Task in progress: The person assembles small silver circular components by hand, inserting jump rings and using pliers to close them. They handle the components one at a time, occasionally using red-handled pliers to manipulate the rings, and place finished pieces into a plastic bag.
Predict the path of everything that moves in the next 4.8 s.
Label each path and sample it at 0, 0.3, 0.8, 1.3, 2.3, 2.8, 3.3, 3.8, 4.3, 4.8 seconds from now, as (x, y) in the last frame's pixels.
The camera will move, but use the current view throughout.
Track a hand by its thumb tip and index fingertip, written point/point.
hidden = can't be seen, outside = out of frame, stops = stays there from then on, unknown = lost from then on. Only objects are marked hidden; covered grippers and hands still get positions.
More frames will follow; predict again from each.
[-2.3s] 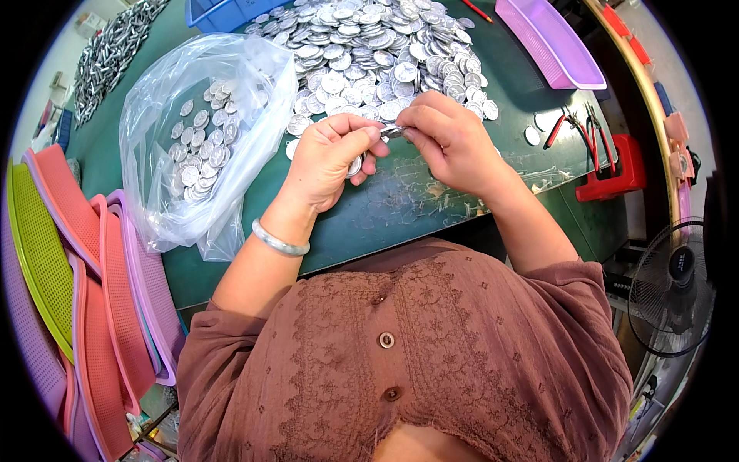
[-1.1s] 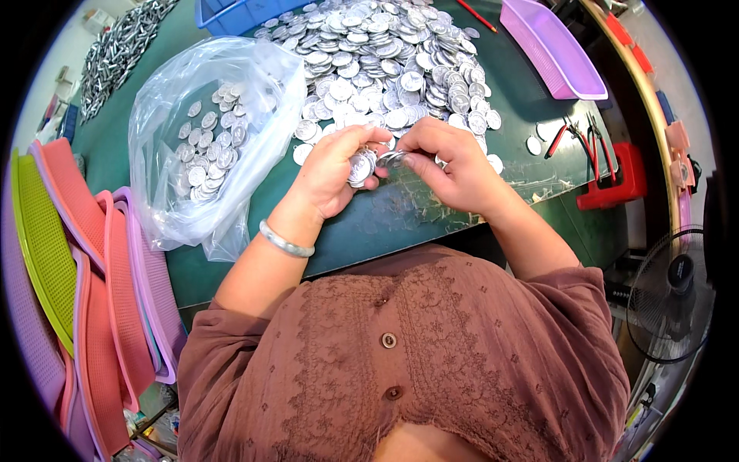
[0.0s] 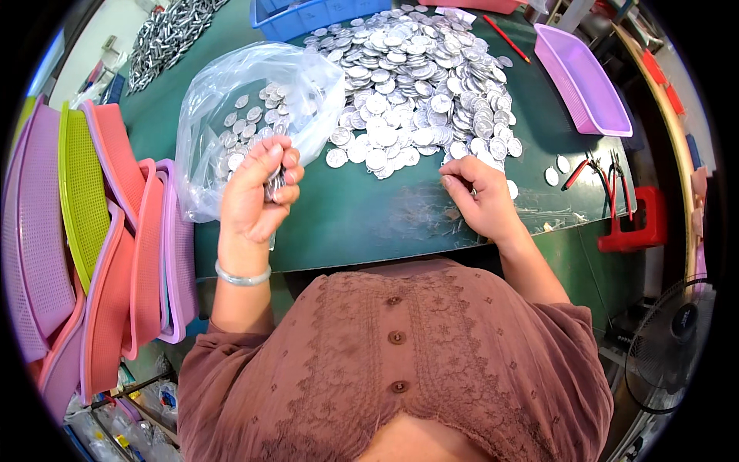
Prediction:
handful of silver medallions: (275, 184) (321, 232) (324, 237) (327, 234) (322, 229) (317, 228) (333, 218) (367, 207) (369, 204) (324, 205)
round silver medallion: hidden hidden hidden (358, 157) (338, 194) (323, 206) hidden hidden hidden hidden
round silver medallion: hidden hidden hidden hidden hidden hidden (380, 133) (388, 166) (386, 166) (329, 171)
left hand: (277, 148)/(288, 142) (325, 203)/(332, 197) (324, 203)/(332, 215) (329, 199)/(346, 200) (322, 199)/(332, 193) (313, 197)/(319, 203) (337, 195)/(347, 179) (372, 171)/(378, 172) (370, 169)/(377, 174) (323, 172)/(327, 163)
right hand: (449, 181)/(448, 174) (441, 174)/(440, 165) (398, 140)/(397, 124) (372, 163)/(374, 157) (405, 138)/(398, 125) (396, 139)/(387, 125) (395, 139)/(391, 129) (399, 153)/(391, 148) (401, 165)/(395, 164) (417, 150)/(413, 146)

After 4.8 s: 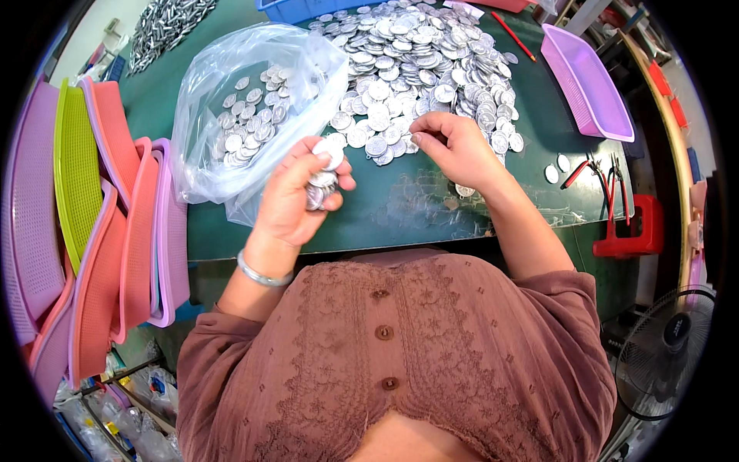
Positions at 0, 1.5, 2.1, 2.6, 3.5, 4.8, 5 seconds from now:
handful of silver medallions: (321, 188) (230, 110) hidden hidden hidden hidden hidden
left hand: (322, 154)/(327, 146) (222, 95)/(223, 91) (273, 96)/(281, 84) (398, 117)/(403, 111) (398, 126)/(411, 118) stops
right hand: (418, 138)/(414, 134) (463, 133)/(464, 129) (453, 103)/(453, 86) (433, 107)/(427, 107) (466, 76)/(466, 66) (425, 119)/(420, 115) (426, 123)/(420, 119)

